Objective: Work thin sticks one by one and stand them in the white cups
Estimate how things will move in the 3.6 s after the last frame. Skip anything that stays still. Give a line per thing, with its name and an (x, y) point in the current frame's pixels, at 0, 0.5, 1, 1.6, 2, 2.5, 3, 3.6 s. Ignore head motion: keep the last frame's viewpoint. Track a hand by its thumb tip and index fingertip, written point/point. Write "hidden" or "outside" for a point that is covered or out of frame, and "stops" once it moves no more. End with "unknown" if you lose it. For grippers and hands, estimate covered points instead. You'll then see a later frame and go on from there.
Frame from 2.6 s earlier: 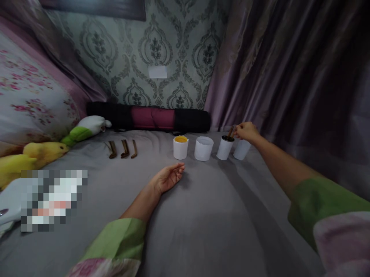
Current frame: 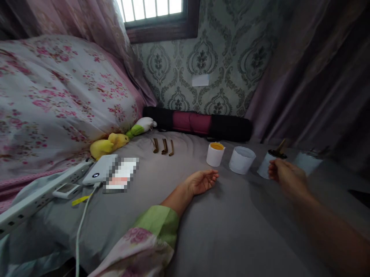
left hand: (214, 172)/(217, 172) (215, 172)/(218, 171) (216, 172)/(218, 171) (194, 159)/(194, 159) (179, 156)/(180, 155) (173, 153)/(172, 152) unknown
right hand: (274, 161)/(271, 163) (238, 169)/(236, 173) (237, 170)/(233, 175) stops

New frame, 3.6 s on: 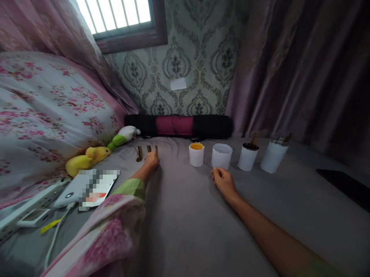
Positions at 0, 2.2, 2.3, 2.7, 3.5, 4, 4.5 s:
thin gold stick: hidden hidden hidden (164, 154) (169, 157) (174, 159) (177, 158)

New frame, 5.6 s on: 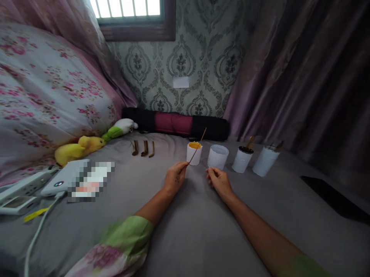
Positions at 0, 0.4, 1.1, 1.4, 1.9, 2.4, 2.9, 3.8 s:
thin gold stick: (197, 149) (205, 154) (209, 163) (209, 167) stops
left hand: (187, 167)/(191, 164) (188, 168)/(193, 165) (189, 174)/(195, 170) (189, 176)/(195, 172) (190, 176)/(196, 174) (191, 174)/(196, 173) (192, 175)/(198, 173) (196, 175)/(199, 174)
right hand: (209, 168)/(206, 172) (207, 168)/(204, 170) (201, 171)/(201, 168) (204, 169)/(202, 169) (204, 168)/(202, 170) (205, 168)/(203, 170) (208, 167)/(205, 168) (208, 167)/(205, 169)

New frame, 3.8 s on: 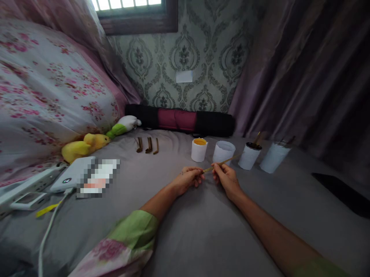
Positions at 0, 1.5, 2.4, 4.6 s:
thin gold stick: (217, 165) (219, 166) (227, 165) (265, 138)
left hand: (202, 172)/(206, 171) (202, 172)/(204, 172) (199, 171)/(201, 170) (193, 167)/(196, 165)
right hand: (216, 164)/(212, 166) (245, 155)/(240, 156) (256, 155)/(251, 159) (276, 124)/(271, 129)

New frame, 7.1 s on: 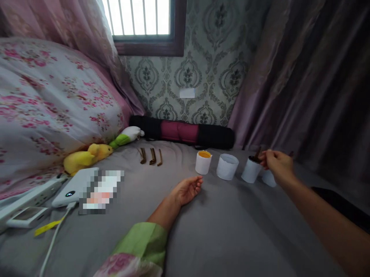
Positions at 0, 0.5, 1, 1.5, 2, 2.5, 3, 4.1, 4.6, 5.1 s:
left hand: (199, 178)/(201, 177) (199, 178)/(201, 177) (201, 178)/(203, 177) (194, 172)/(195, 173) (184, 168)/(182, 169) (161, 162)/(162, 162) (161, 162)/(161, 162) unknown
right hand: (267, 151)/(260, 153) (232, 173)/(229, 177) (227, 177)/(223, 183) stops

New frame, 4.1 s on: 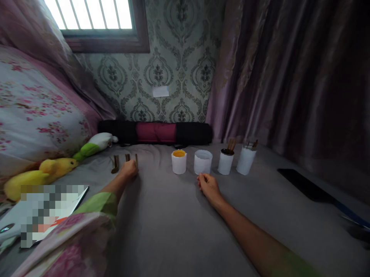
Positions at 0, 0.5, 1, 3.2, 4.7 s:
thin gold stick: hidden hidden hidden (140, 161) (158, 165)

